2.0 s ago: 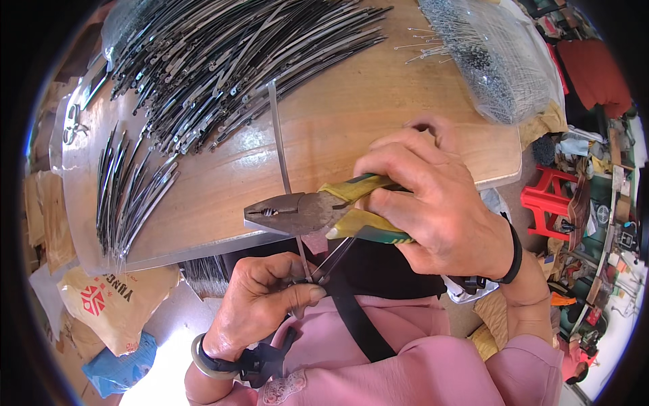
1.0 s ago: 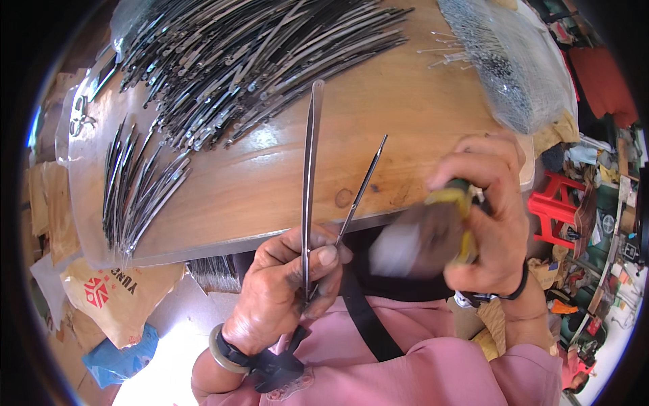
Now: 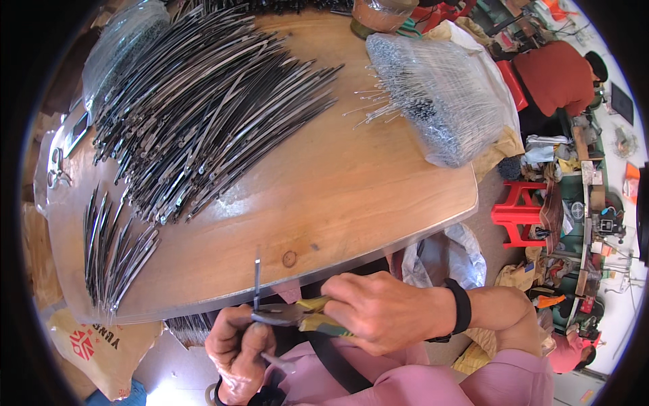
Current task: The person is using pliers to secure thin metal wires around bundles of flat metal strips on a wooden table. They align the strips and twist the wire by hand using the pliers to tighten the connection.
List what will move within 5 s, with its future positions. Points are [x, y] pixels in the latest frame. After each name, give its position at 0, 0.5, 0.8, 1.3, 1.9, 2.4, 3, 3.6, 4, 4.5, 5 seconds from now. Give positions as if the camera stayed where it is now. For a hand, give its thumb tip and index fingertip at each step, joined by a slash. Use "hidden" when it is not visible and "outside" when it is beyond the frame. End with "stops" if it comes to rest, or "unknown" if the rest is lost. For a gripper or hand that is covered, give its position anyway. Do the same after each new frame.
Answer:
yellow and green pliers: [299, 316] [295, 294] [305, 293] [314, 292] [320, 304] [326, 296] [312, 211] [366, 179] [331, 67] [348, 46] [475, 162]
hinged flat metal strips: [272, 360] [216, 319] [204, 310] [320, 320] [339, 325] [242, 276] [264, 292] [234, 303] [141, 266] hidden hidden
left hand: [259, 324]/[256, 322] [239, 311]/[239, 309] [238, 318]/[236, 310] [262, 316]/[247, 312] [271, 317]/[260, 318] [267, 320]/[261, 310] [294, 314]/[313, 322] [262, 303]/[269, 312] [146, 295]/[141, 287] [217, 163]/[212, 147] [175, 217]/[178, 226]
right hand: [348, 329]/[336, 309] [326, 331]/[319, 293] [332, 336]/[320, 302] [340, 336]/[333, 300] [349, 329]/[343, 307] [342, 340]/[337, 307] [313, 258]/[308, 255] [357, 222]/[355, 221] [381, 95]/[378, 80] [403, 76]/[393, 54] [439, 186]/[438, 181]

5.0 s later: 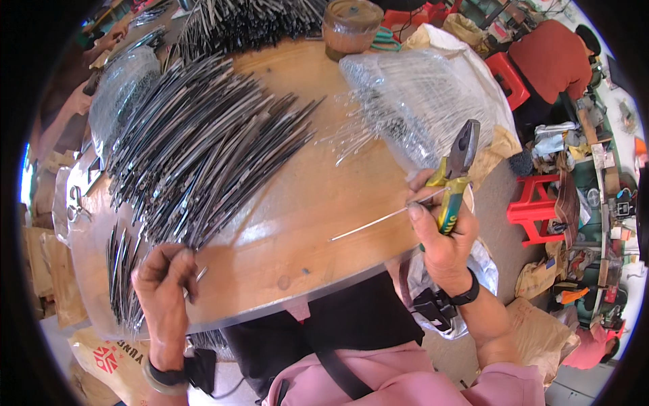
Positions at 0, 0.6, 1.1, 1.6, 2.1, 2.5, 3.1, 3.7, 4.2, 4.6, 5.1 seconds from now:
yellow and green pliers: [452, 177] [382, 203] [386, 205] [400, 203] [356, 220] [372, 255] [293, 292] [355, 285] [321, 317] [283, 292] [309, 164]
hinged flat metal strips: hidden [215, 281] [204, 285] [219, 289] [220, 291] [259, 282] [258, 304] [261, 302] [336, 351] [241, 321] hidden
thin metal wire: [383, 218] [317, 286] [308, 291] [330, 299] [314, 317] [319, 314] [290, 335] hidden hidden hidden hidden
left hand: [185, 250]/[188, 257] [283, 328]/[278, 308] [249, 321]/[254, 309] [282, 328]/[279, 319] [286, 333]/[280, 326] [303, 346]/[298, 345] [276, 342]/[284, 331] [281, 322]/[294, 326] [280, 326]/[282, 324] [213, 332]/[210, 334] [197, 269]/[190, 247]
right hand: [415, 207]/[415, 201] [356, 264]/[349, 246] [373, 259]/[368, 249] [390, 260]/[390, 247] [361, 274]/[360, 262] [356, 295]/[347, 275] [340, 303]/[320, 289] [341, 306]/[342, 284] [347, 340]/[340, 317] [323, 304]/[312, 281] [362, 173]/[361, 160]

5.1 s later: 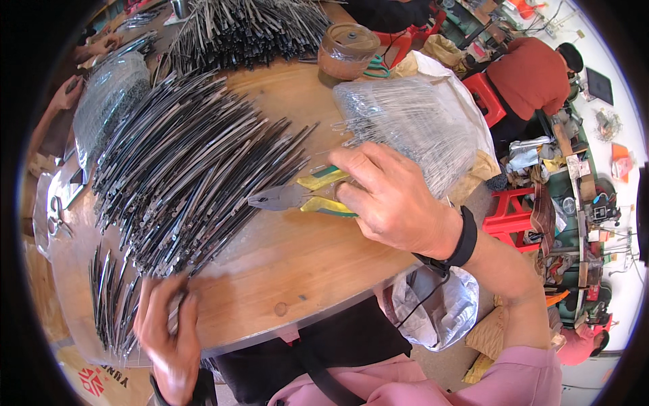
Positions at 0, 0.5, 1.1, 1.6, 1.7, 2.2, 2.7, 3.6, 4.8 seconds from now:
yellow and green pliers: [302, 194] [448, 131] [425, 216] [422, 251] [419, 249] [391, 260] [352, 271] [303, 335] [291, 350]
hinged flat metal strips: hidden hidden [212, 305] [205, 312] [208, 311] [240, 295] [270, 292] [308, 300] [269, 398]
thin metal wire: hidden hidden [339, 313] [318, 331] [321, 330] [323, 325] [317, 335] [284, 383] hidden
left hand: [188, 301]/[181, 279] [182, 232]/[179, 232] [246, 369]/[243, 320] [274, 360]/[267, 358] [276, 357]/[269, 357] [283, 357]/[277, 350] [289, 364]/[284, 360] [277, 374]/[283, 351] [255, 354]/[242, 360]
right hand: [354, 203]/[353, 190] [445, 162]/[460, 146] [419, 267]/[413, 256] [380, 311]/[383, 287] [376, 308]/[380, 286] [351, 310]/[356, 296] [341, 323]/[339, 311] [346, 339]/[333, 327] [337, 357]/[328, 342]

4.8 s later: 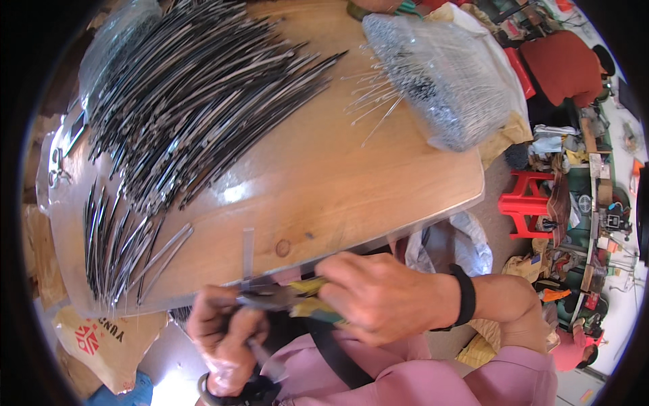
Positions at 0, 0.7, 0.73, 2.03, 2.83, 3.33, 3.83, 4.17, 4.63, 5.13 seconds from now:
yellow and green pliers: [294, 298] [314, 174] [304, 173] [435, 160] [442, 154] [428, 170] [497, 183] [446, 230] [324, 261] [326, 283]
hinged flat metal strips: [262, 355] hidden hidden hidden [167, 267] stops
hinged flat metal strips: hidden hidden hidden [196, 184] [291, 256] [256, 233] [212, 265] [273, 244] [300, 232] [247, 267]
thin metal wire: hidden hidden hidden [363, 228] [399, 288] [387, 340] [355, 285] [347, 288] [317, 297] [301, 326]
left hand: [251, 300]/[236, 306] [192, 218]/[185, 192] [198, 207]/[193, 182] [197, 215]/[195, 212] [283, 327]/[282, 266] [246, 331]/[245, 232] [289, 326]/[284, 310] [306, 320]/[301, 311] [313, 323]/[308, 320] [287, 330]/[298, 309]
right hand: [346, 312]/[338, 293] [370, 176]/[371, 164] [376, 175]/[378, 163] [409, 211]/[410, 203] [450, 204]/[435, 202] [446, 234]/[434, 230] [444, 260]/[442, 228] [398, 270]/[405, 252] [375, 270]/[362, 253] [368, 289]/[360, 273]

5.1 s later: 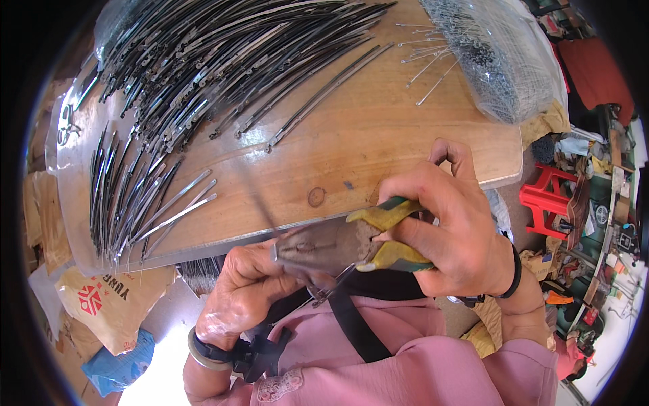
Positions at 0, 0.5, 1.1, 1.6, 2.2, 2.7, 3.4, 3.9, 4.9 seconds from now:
yellow and green pliers: [360, 242] [345, 273] [341, 273] [336, 272] [338, 267] [336, 264] [335, 256] [335, 254] [347, 230]
hinged flat metal strips: [269, 218] [366, 200] [359, 201] [344, 208] [338, 206] [340, 208] [335, 209] [338, 205] [316, 207]
thin metal wire: [327, 289] hidden hidden [286, 324] [283, 328] [286, 328] [286, 329] [288, 326] hidden
left hand: [308, 293]/[323, 269] [330, 276]/[341, 270] [322, 274]/[333, 254] [324, 273]/[329, 259] [320, 276]/[338, 244] [336, 280]/[337, 244] [335, 275]/[335, 261] [337, 273]/[337, 254] [329, 264]/[333, 262]
right hand: [405, 252]/[401, 233] [391, 289]/[393, 256] [385, 284]/[384, 258] [373, 271]/[370, 257] [370, 261]/[368, 252] [372, 263]/[366, 251] [374, 263]/[363, 248] [374, 259]/[361, 244] [382, 244]/[386, 223]

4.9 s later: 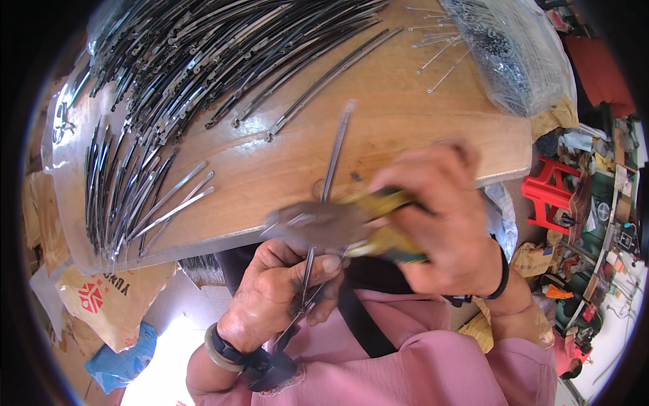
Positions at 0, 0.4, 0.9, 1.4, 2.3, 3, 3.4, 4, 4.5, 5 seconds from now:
yellow and green pliers: [355, 225] [426, 232] [414, 241] [381, 255] [412, 86] [571, 64] [521, 104] [508, 89] [542, 107] [529, 125]
hinged flat metal strips: [323, 203] [395, 325] [390, 333] [391, 315] [181, 207] [163, 219] hidden hidden hidden hidden
hinged flat metal strips: hidden hidden hidden hidden hidden hidden hidden [258, 55] [228, 134] [261, 125]
thin metal wire: hidden hidden hidden hidden hidden [448, 171] [433, 172] [411, 203] [386, 235] [392, 227]
left hand: [335, 261]/[339, 258] [324, 266]/[319, 250] [326, 267]/[319, 261] [320, 263]/[312, 256] [162, 250]/[147, 235] [382, 199]/[404, 171] [275, 120]/[270, 97] [210, 174]/[214, 169] [260, 260]/[253, 152] [300, 263]/[289, 236]
right hand: [391, 240]/[396, 218] [410, 278]/[419, 243] [412, 279]/[410, 251] [400, 292]/[394, 261] [460, 109]/[462, 93] [499, 184]/[490, 137] [486, 163]/[481, 152] [529, 161]/[508, 153] [516, 185]/[498, 161] [480, 205]/[473, 176]

